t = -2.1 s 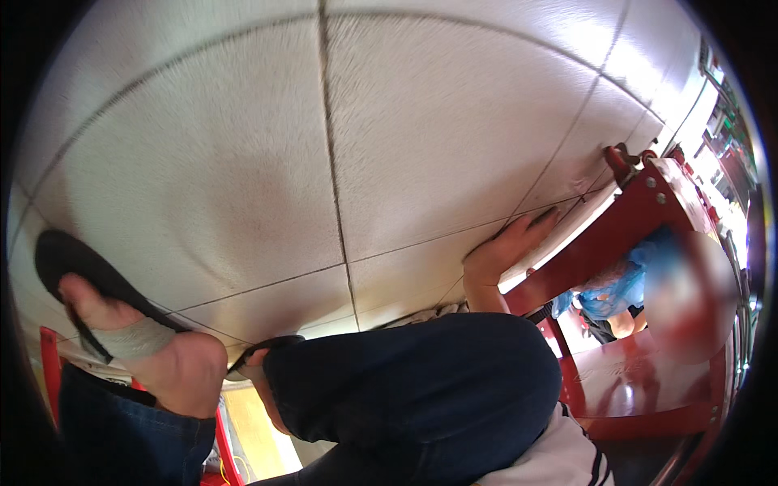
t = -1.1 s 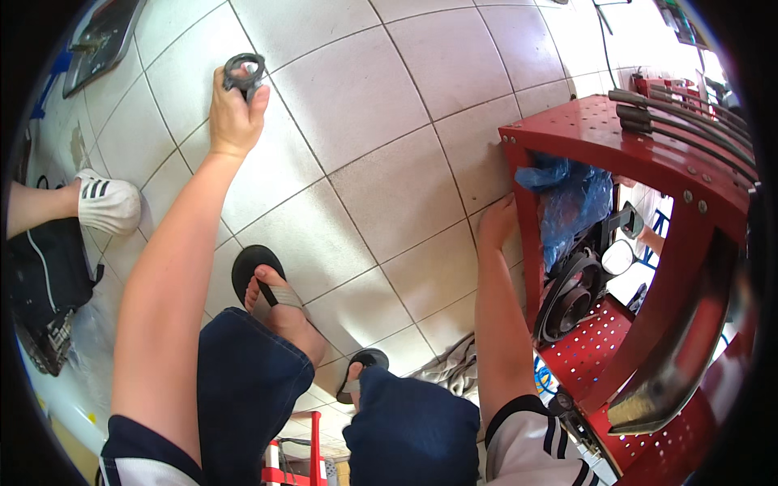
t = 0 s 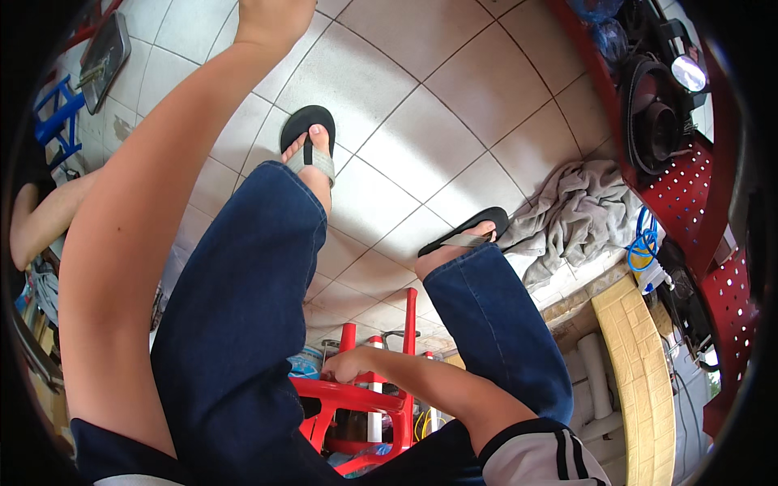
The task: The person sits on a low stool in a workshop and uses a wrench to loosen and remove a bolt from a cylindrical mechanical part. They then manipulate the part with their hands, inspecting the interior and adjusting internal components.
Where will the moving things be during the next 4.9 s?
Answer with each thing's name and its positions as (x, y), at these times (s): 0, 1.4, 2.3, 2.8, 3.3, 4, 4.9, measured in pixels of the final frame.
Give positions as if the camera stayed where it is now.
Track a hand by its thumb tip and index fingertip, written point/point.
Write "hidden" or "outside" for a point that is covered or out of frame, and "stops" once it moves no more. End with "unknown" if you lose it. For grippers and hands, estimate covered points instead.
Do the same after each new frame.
red plastic stool: (355, 411) (375, 366) (384, 352) (385, 373) stops
right hand: (346, 379)/(326, 380) (369, 333)/(356, 338) (365, 312)/(353, 296) (672, 289)/(659, 266) unknown

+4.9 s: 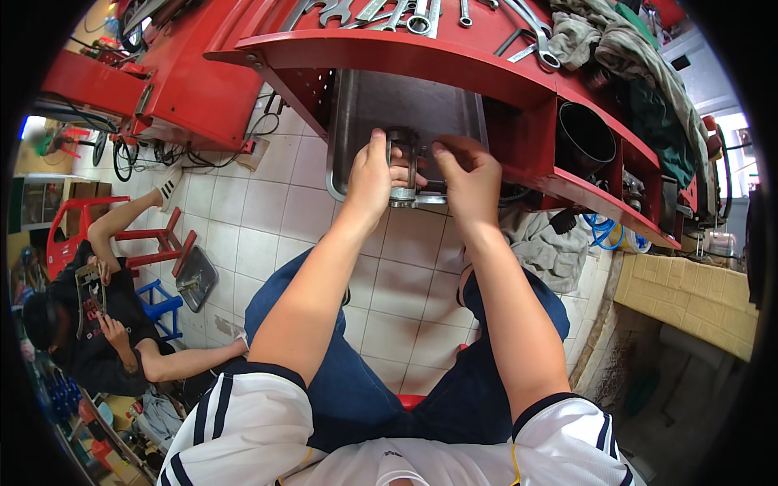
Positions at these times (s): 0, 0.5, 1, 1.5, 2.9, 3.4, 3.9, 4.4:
cylindrical metal mechanical part: (402, 168) (426, 163) (429, 162) (425, 163) (425, 163) (428, 165) (427, 163) (423, 160)
left hand: (376, 129)/(398, 153) (410, 161)/(419, 171) (414, 165)/(413, 171) (420, 173)/(418, 166) (431, 179)/(419, 161) (433, 182)/(423, 155) (433, 182)/(422, 157) (430, 177)/(416, 155)
right hand: (436, 145)/(438, 141) (450, 144)/(444, 135) (448, 149)/(441, 138) (441, 160)/(440, 145) (444, 157)/(445, 141) (447, 163)/(443, 150) (446, 162)/(444, 153) (439, 156)/(437, 151)

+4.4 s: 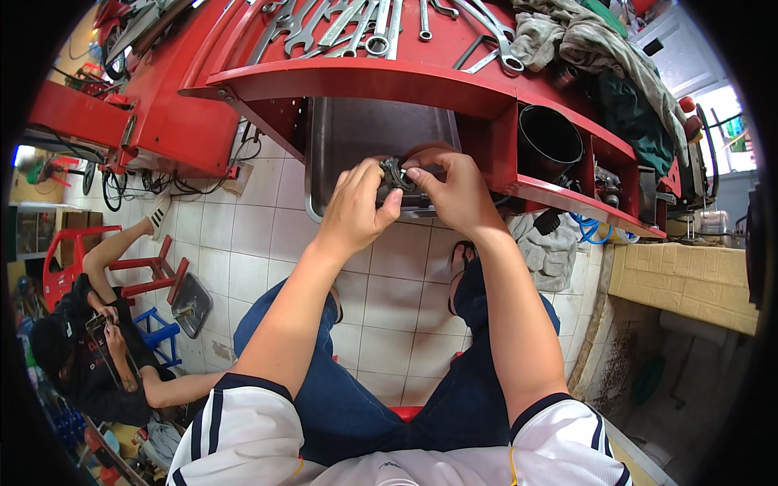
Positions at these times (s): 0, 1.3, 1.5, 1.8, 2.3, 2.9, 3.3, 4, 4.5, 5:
left hand: (404, 194)/(390, 173) (406, 203)/(395, 167) (409, 203)/(395, 166) (405, 200)/(390, 163) (398, 193)/(389, 164) (397, 188)/(391, 165) (405, 199)/(391, 163) (391, 181)/(393, 164) (376, 159)/(389, 164) (382, 167)/(388, 166)
right hand: (412, 172)/(410, 167) (408, 168)/(391, 179) (408, 168)/(390, 175) (407, 165)/(389, 169) (407, 163)/(386, 167) (409, 163)/(390, 166) (406, 165)/(392, 167) (403, 163)/(389, 167) (391, 158)/(386, 162) (391, 167)/(385, 166)

